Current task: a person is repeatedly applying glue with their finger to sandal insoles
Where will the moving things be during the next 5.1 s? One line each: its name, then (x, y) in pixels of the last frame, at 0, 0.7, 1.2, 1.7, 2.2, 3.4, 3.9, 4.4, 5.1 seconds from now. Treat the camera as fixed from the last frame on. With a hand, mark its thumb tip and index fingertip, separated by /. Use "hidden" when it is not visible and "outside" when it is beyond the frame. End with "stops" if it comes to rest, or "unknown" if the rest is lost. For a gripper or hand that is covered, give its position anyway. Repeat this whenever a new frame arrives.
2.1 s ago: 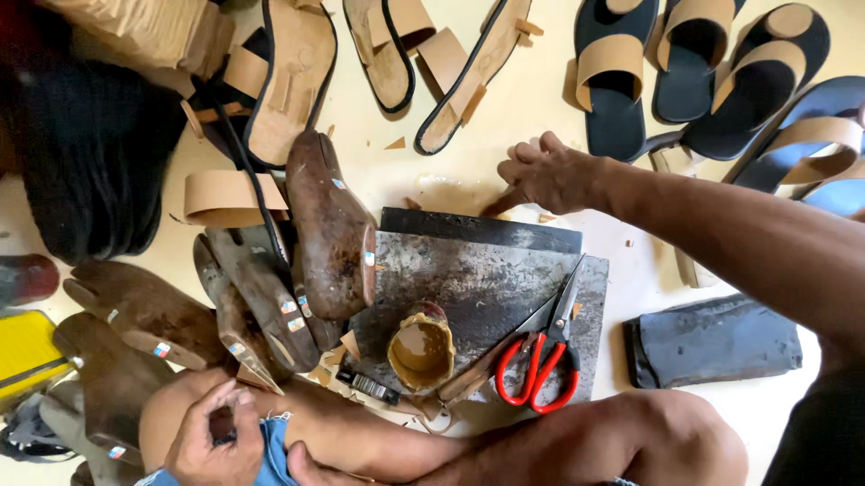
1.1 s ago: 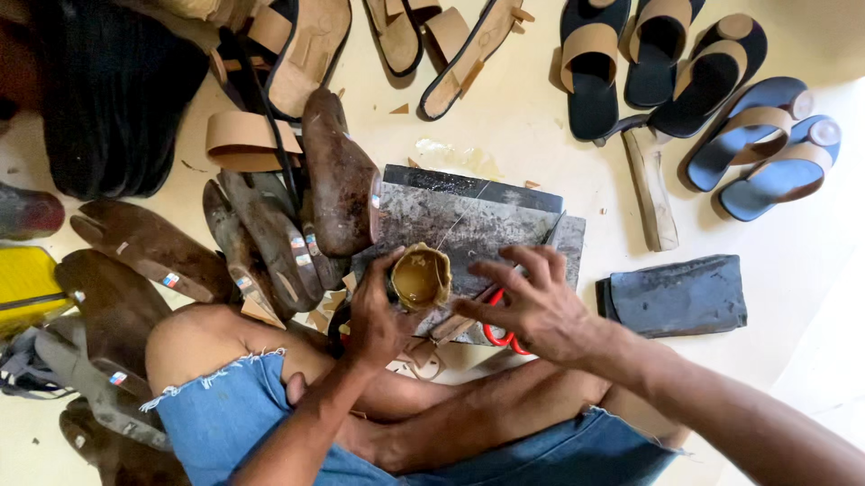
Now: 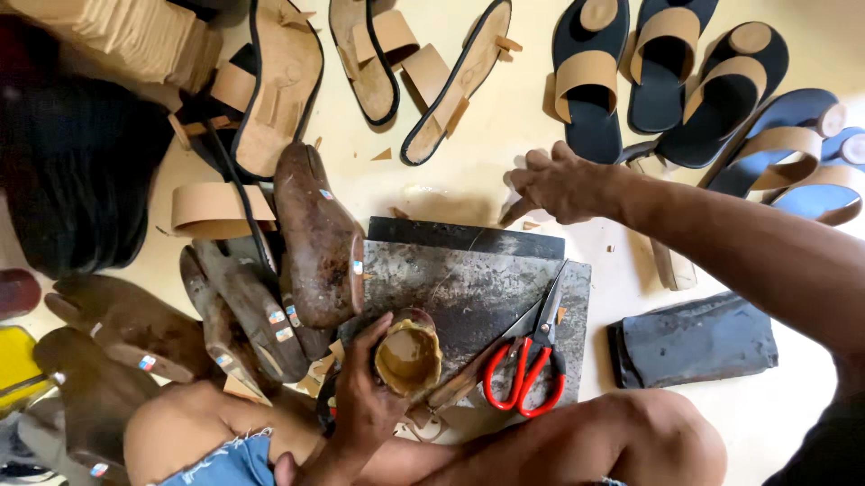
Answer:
small glue cup: (407, 356) (406, 346) (382, 353) (380, 345) (396, 337) stops
left hand: (415, 370)/(384, 322) (430, 369)/(386, 323) (413, 371)/(362, 330) (415, 363)/(359, 322) (418, 351)/(376, 308) (408, 357)/(376, 307) (396, 363)/(372, 308) (401, 357)/(372, 310) (386, 358)/(369, 309)
right hand: (547, 194)/(500, 224) (473, 380)/(441, 382) (531, 251)/(488, 249) (458, 329)/(441, 299) (498, 234)/(454, 208) (504, 170)/(453, 187) (523, 216)/(491, 213) (508, 204)/(459, 227) (489, 211)/(420, 211)

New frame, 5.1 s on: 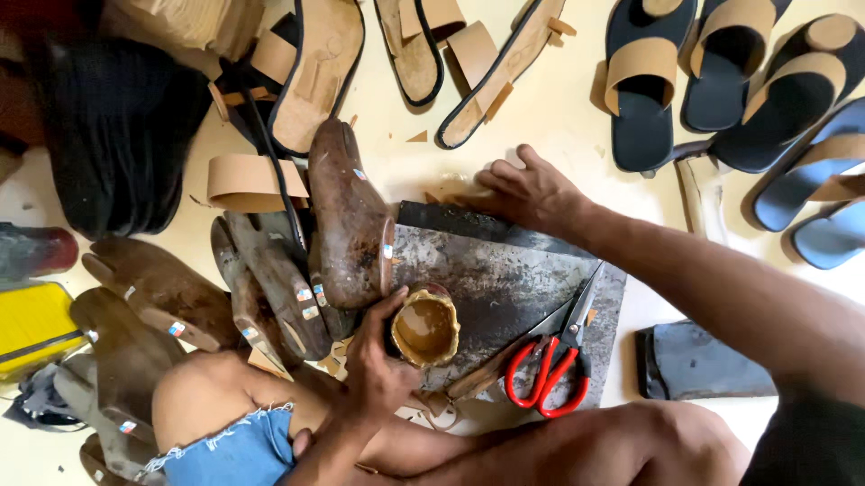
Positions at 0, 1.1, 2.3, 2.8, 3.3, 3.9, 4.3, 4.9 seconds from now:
small glue cup: (424, 328) (437, 314) stops
left hand: (413, 344)/(399, 295) (456, 337)/(420, 284) (449, 337)/(420, 280) (450, 336)/(422, 282) (444, 338)/(416, 279) (449, 335)/(418, 280) (447, 339)/(418, 280) (456, 337)/(419, 282)
right hand: (525, 202)/(454, 198) (461, 241)/(439, 196) (449, 233)/(450, 207) (491, 199)/(514, 228) (454, 413)/(439, 337) (458, 227)/(444, 206) (457, 231)/(437, 215) (523, 202)/(482, 221)

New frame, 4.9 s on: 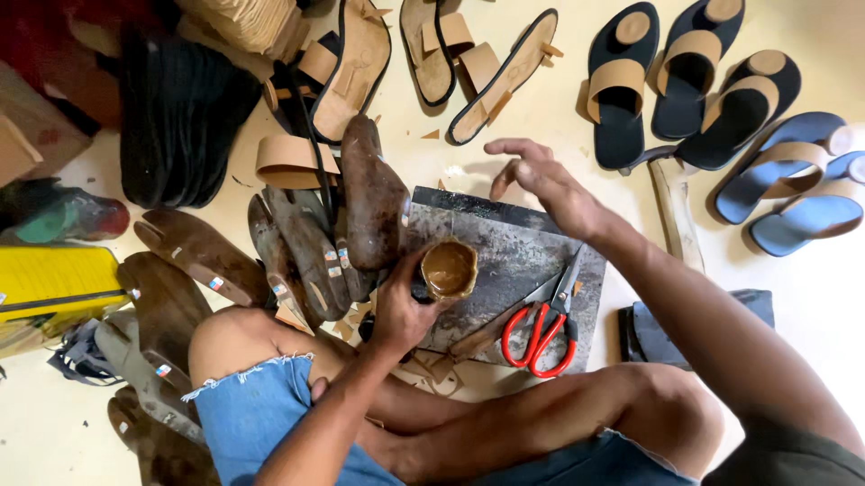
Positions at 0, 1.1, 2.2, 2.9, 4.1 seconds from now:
small glue cup: (447, 269) (412, 278) (438, 280) (438, 277) (435, 268)
left hand: (464, 292)/(434, 246) (436, 311)/(394, 261) (457, 300)/(422, 257) (464, 310)/(421, 259) (455, 308)/(421, 258)
right hand: (521, 164)/(489, 189) (452, 268)/(449, 235) (458, 199)/(474, 199) (513, 209)/(521, 219) (445, 351)/(450, 301)

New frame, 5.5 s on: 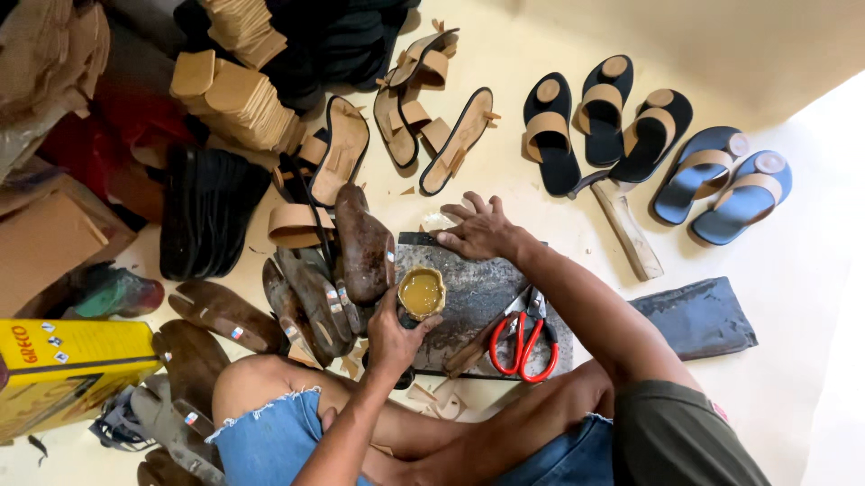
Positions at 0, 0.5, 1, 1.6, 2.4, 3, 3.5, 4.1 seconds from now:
black sandal with tan strap: (550, 135) (550, 135) (550, 135) (526, 115) (346, 444) (308, 480) (252, 482) (344, 432)
left hand: (443, 317)/(405, 282) (432, 326)/(386, 273) (544, 161)/(530, 121) (505, 103)/(523, 80) outside/(283, 411) outside/(254, 439) (166, 477)/(185, 426) (267, 380)/(287, 353)
right hand: (436, 239)/(441, 240) (482, 281)/(493, 280) (492, 299)/(491, 277) (560, 248)/(570, 225) (362, 365)/(392, 264) (291, 460)/(322, 354) (380, 307)/(415, 288) (437, 321)/(442, 305)

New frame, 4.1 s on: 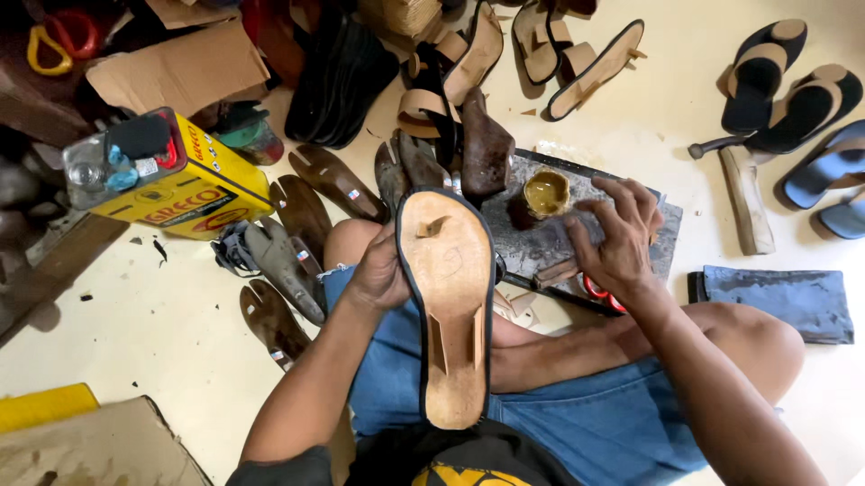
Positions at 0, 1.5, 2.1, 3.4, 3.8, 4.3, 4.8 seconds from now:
black sandal with tan strap: (450, 304) (447, 334) (446, 333) (447, 318) (445, 325) (412, 271) (391, 233)
left hand: (413, 228)/(432, 211) (418, 286)/(431, 258) (398, 286)/(413, 243) (403, 278)/(417, 241) (404, 281)/(414, 248) (345, 251)/(357, 200) (403, 283)/(428, 250)
right hand: (570, 221)/(578, 208) (441, 374)/(420, 297) (495, 345)/(460, 284) (485, 336)/(437, 306) (428, 358)/(415, 288) (441, 363)/(468, 258) (427, 334)/(505, 230)

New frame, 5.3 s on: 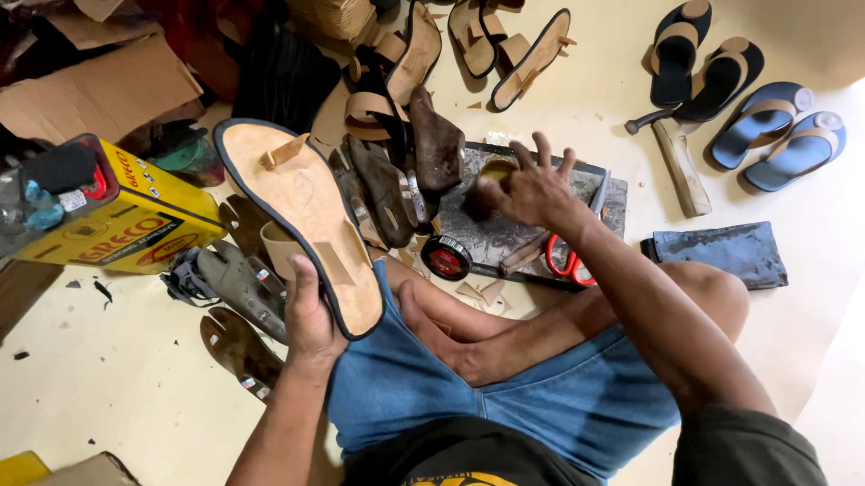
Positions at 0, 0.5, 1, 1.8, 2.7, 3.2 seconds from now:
black sandal with tan strap: (304, 227) (350, 208) (351, 192) (351, 200) (365, 218) (346, 226)
left hand: (294, 258)/(312, 229) (335, 217)/(366, 199) (354, 200)/(385, 192) (339, 207)/(391, 203) (344, 230)/(375, 223) (329, 231)/(351, 232)
right hand: (483, 187)/(502, 193) (507, 209)/(515, 194) (383, 303)/(398, 219) (372, 335)/(391, 238) (402, 294)/(391, 210) (483, 169)/(502, 183)

